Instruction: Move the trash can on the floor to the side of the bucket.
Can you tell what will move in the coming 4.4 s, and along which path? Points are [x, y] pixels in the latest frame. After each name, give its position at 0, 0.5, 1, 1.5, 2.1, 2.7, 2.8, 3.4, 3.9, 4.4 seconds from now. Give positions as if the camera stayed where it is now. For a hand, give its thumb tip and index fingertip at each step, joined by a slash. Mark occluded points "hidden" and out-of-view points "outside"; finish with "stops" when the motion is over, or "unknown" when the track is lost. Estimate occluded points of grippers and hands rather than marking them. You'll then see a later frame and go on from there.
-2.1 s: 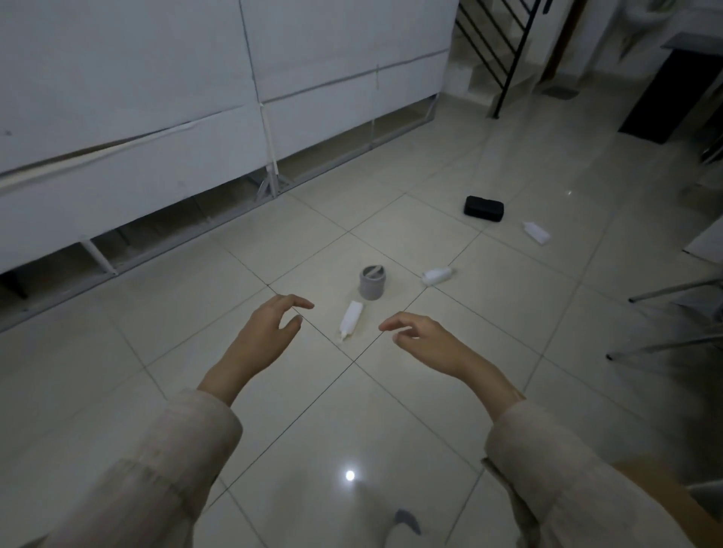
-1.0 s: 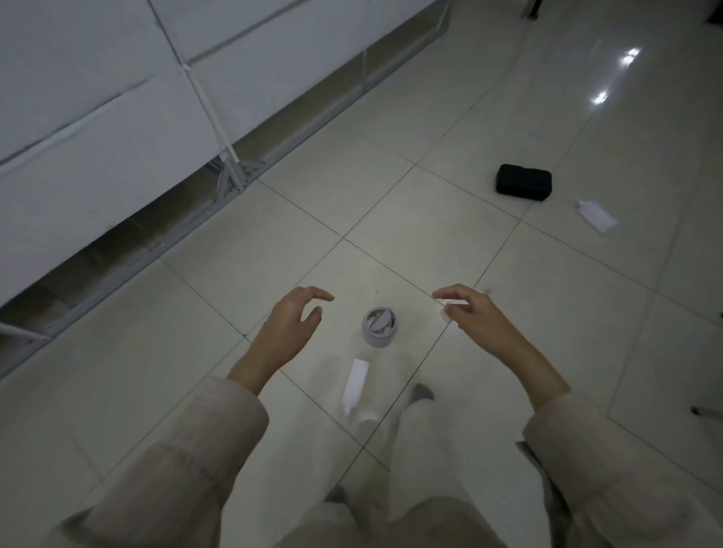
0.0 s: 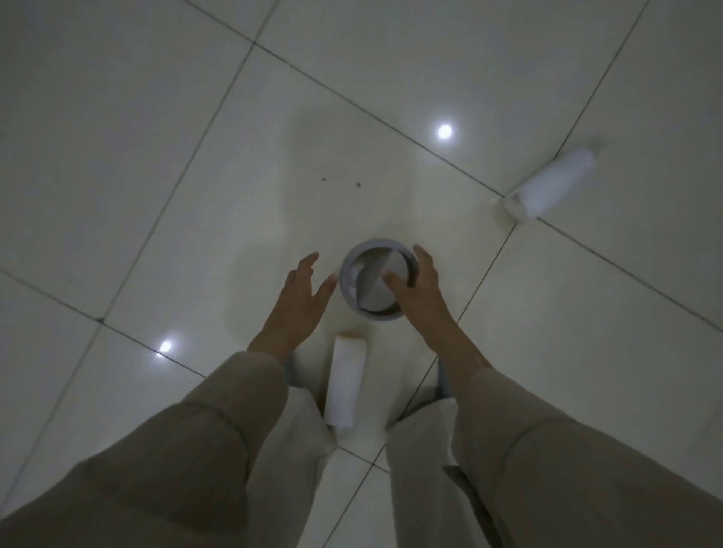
small gray swing-lid trash can: [378, 279] [386, 263] outside hidden hidden hidden hidden outside outside outside
left hand: [334, 275]/[320, 252] [365, 262]/[344, 228] unknown
right hand: [385, 271]/[414, 250] [408, 245]/[428, 223] unknown

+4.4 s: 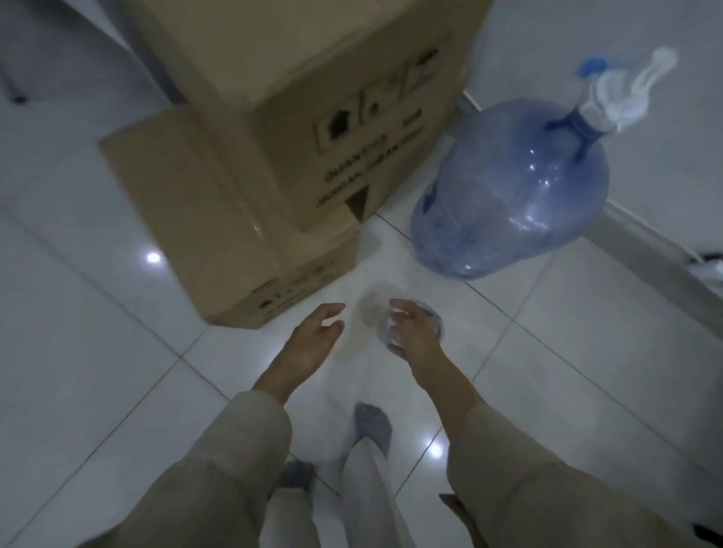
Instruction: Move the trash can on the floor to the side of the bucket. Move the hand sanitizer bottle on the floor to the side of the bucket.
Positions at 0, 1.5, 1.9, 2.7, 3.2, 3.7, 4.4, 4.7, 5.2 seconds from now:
left hand: [340, 318]/[345, 301] outside outside outside outside outside unknown
right hand: [400, 315]/[390, 306] outside outside outside outside outside outside unknown

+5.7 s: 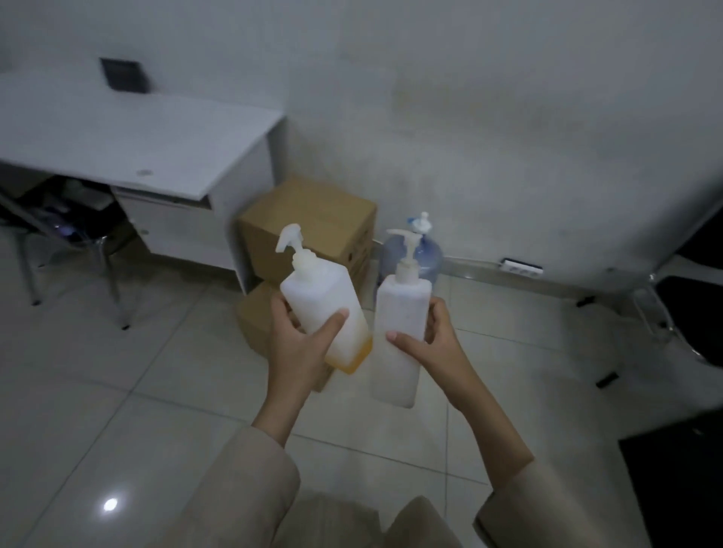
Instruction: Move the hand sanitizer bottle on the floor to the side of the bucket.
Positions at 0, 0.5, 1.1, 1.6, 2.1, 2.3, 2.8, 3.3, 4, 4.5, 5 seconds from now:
white pump bottle with orange residue: [327, 311] [389, 274] [395, 237] [385, 299] [383, 316] [384, 309] [384, 309] hidden hidden hidden hidden
translucent white pump bottle: [400, 336] [480, 296] [453, 247] [415, 304] [405, 318] [405, 307] hidden hidden hidden hidden hidden
left hand: [348, 310]/[305, 281] [404, 272]/[375, 246] [401, 246]/[389, 231] [391, 305]/[381, 298] [387, 321]/[377, 313] [385, 312]/[375, 304] [369, 236]/[372, 227] [225, 208]/[229, 195] outside outside outside
right hand: [390, 333]/[414, 299] [470, 288]/[497, 275] [444, 246]/[462, 246] [409, 309]/[417, 301] [404, 325]/[411, 312] [406, 315]/[417, 302] [389, 222]/[388, 209] [284, 167]/[274, 161] outside outside outside

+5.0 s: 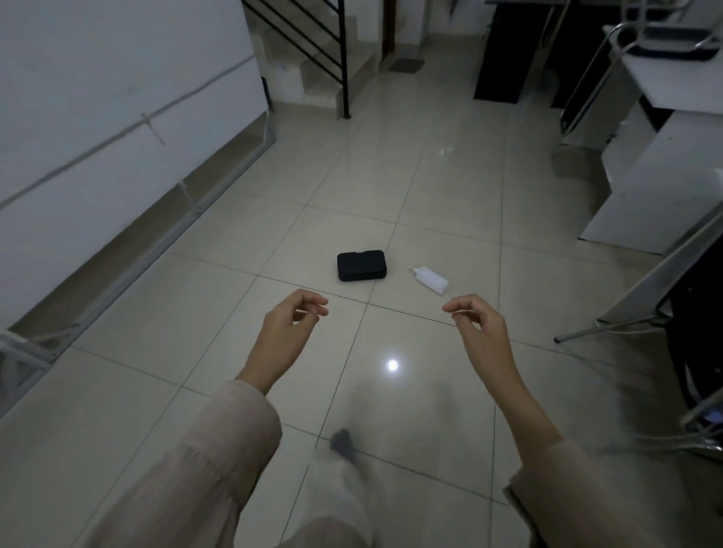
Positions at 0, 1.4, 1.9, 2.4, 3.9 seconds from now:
white pump bottle: [430, 279] [430, 279] [426, 279] [406, 228] outside
left hand: [313, 305]/[328, 299] [396, 227]/[403, 222] [384, 263]/[389, 259] [398, 214]/[398, 212] outside
right hand: [457, 311]/[445, 308] [433, 252]/[435, 246] [424, 284]/[431, 275] [404, 225]/[412, 221] unknown

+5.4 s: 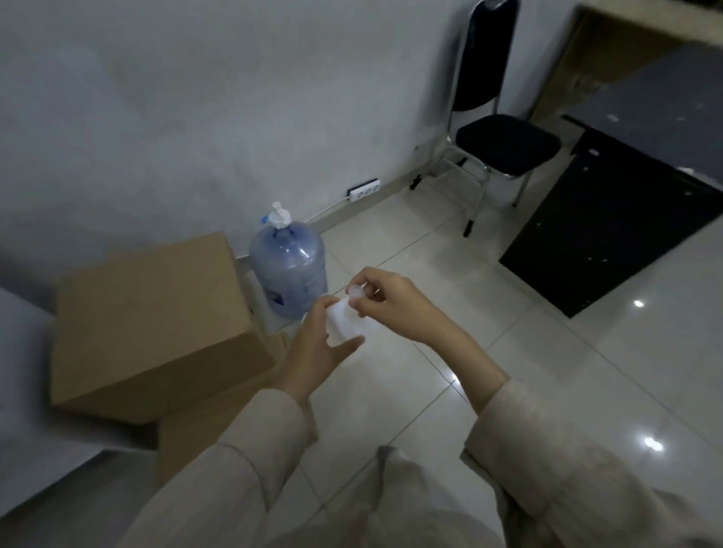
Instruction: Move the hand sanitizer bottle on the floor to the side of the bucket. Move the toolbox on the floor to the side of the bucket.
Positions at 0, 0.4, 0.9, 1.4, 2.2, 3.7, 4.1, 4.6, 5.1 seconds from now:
white pump bottle: [346, 320] [321, 283] [314, 323] [314, 344] [311, 334] hidden hidden hidden hidden
left hand: [364, 336]/[341, 302] [314, 301]/[307, 281] [301, 340]/[294, 326] [296, 352]/[287, 333] [297, 342]/[288, 330] unknown
right hand: [352, 298]/[349, 292] [330, 273]/[326, 271] [319, 323]/[317, 319] [319, 347]/[317, 343] [319, 330]/[314, 325] unknown

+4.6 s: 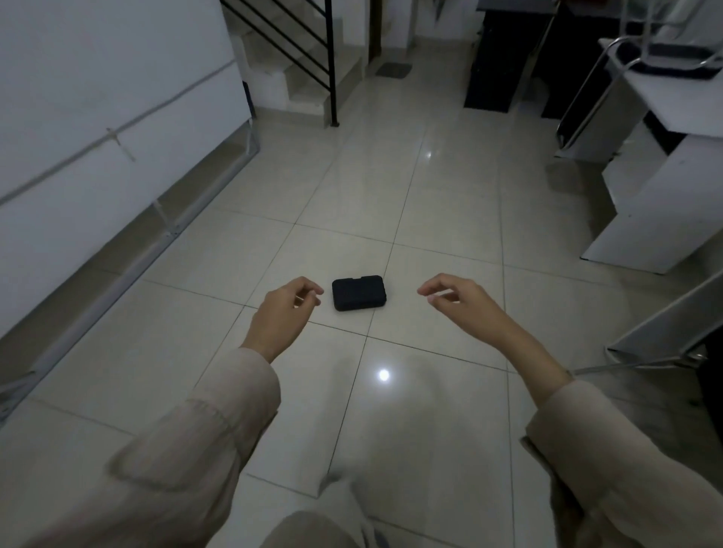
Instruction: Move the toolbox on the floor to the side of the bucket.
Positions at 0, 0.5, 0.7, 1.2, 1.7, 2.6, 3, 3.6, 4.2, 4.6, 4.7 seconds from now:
black toolbox with green latch: [358, 293] [358, 293] [358, 293] [358, 293] [358, 291] [426, 203] [519, 199] outside hidden hidden hidden
left hand: [312, 289]/[323, 291] [338, 218]/[344, 219] [344, 226]/[347, 224] [345, 289]/[339, 285] [345, 293]/[334, 298] [405, 196]/[394, 193] [487, 187]/[495, 174] outside unknown
right hand: [430, 294]/[417, 292] [410, 226]/[402, 222] [396, 235]/[391, 229] [379, 287]/[382, 281] [370, 290]/[380, 292] [448, 215]/[463, 224] [557, 229]/[578, 247] unknown

